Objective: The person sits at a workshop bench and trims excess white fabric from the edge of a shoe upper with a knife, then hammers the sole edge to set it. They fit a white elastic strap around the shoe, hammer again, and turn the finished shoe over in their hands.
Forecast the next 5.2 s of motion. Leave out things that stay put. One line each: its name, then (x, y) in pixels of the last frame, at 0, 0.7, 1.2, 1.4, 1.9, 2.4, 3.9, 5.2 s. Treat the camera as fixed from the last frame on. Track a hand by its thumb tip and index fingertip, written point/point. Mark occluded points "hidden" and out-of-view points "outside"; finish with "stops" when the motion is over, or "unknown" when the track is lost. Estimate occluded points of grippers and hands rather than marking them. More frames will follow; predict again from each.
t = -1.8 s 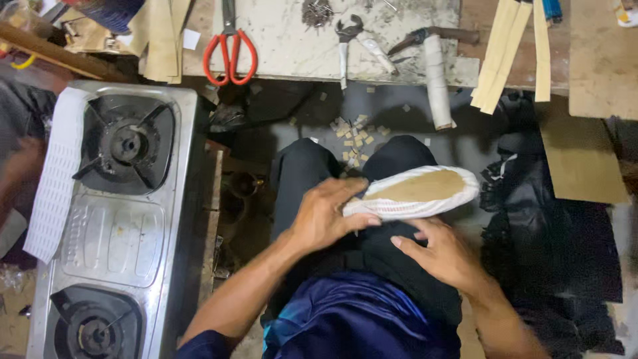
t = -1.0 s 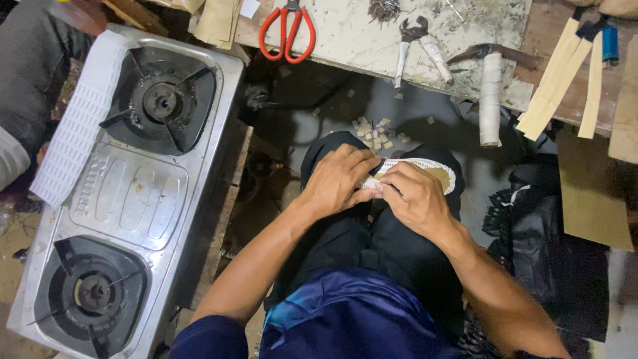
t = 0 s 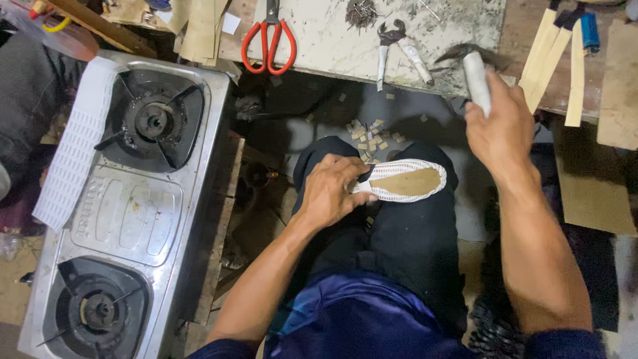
hammer with white wrapped handle: (478, 85) (443, 279) (400, 222) (464, 299) (491, 281) (416, 238) (445, 212) (466, 171)
tan cardboard strip: hidden hidden hidden hidden hidden hidden (195, 7) (391, 181)
left hand: (371, 200)/(367, 169) (371, 198)/(366, 167) (369, 203)/(367, 170) (369, 203)/(366, 169) (368, 204)/(363, 157) (340, 163)/(334, 142) (217, 45)/(200, 49) (341, 170)/(346, 157)
right hand: (469, 109)/(490, 77) (405, 256)/(410, 241) (398, 235)/(406, 220) (415, 267)/(414, 246) (445, 276)/(446, 258) (402, 247)/(414, 236) (421, 217)/(432, 203) (435, 185)/(449, 177)

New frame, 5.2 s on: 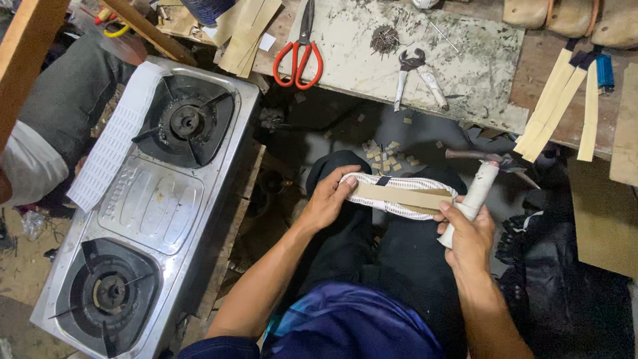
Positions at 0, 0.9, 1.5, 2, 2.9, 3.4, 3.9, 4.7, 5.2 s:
white knit shoe with strap on a last: (399, 196) (396, 201) (397, 201) (395, 202) (394, 198) (394, 198) (397, 202) (407, 241) (431, 158)
hammer with white wrapped handle: (476, 193) (462, 194) (464, 194) (461, 194) (487, 287) (469, 242) (412, 222) (505, 100) (507, 111)
tan cardboard strip: (401, 196) (401, 205) (396, 203) (394, 204) (393, 199) (392, 200) (384, 205) hidden hidden
left hand: (353, 181)/(359, 170) (363, 195)/(360, 179) (366, 212)/(360, 177) (362, 203)/(361, 178) (360, 197)/(359, 179) (360, 196)/(361, 177) (344, 181)/(357, 185) (384, 272)/(386, 231) (386, 205)/(390, 172)
right hand: (445, 205)/(459, 198) (436, 207)/(448, 200) (438, 209)/(450, 199) (436, 208)/(448, 199) (451, 272)/(462, 263) (454, 263)/(473, 247) (402, 236)/(416, 220) (485, 147)/(505, 122) (425, 196)/(460, 163)

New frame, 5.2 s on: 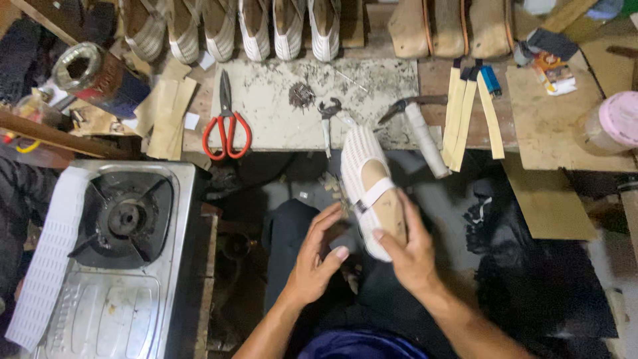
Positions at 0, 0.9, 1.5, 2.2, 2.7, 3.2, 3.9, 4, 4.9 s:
white knit shoe with strap on a last: (373, 191) (359, 16) stops
wooden shoe last: (409, 28) (409, 28) (411, 17) (348, 247) (309, 245) (314, 240) (314, 240) (315, 241) (327, 248)
left hand: (343, 251)/(339, 216) (329, 232)/(327, 224) (333, 228)/(330, 222) (292, 232)/(292, 217) (277, 218)/(268, 210) (281, 217)/(272, 208) (281, 223)/(273, 215) (281, 224)/(273, 217) (285, 234)/(276, 223)
right hand: (377, 231)/(398, 190) (345, 11)/outside (391, 45)/(409, 10) (404, 272)/(381, 240) (513, 247)/(531, 232) (624, 302)/outside outside outside outside

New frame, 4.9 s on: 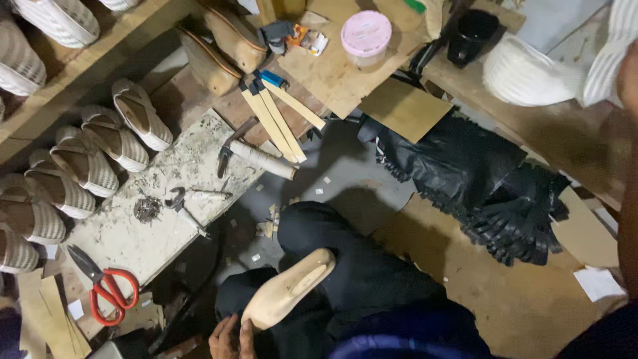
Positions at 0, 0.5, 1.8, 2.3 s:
white knit shoe upper: (610, 55) (498, 65) (292, 293) (300, 284)
left hand: (246, 313)/(233, 311) (239, 323)/(232, 305) (256, 328)/(258, 328) (260, 318)/(262, 323)
right hand: (588, 51)/(600, 45) (483, 147)/(483, 141) (337, 275)/(326, 259) (344, 267)/(333, 256)

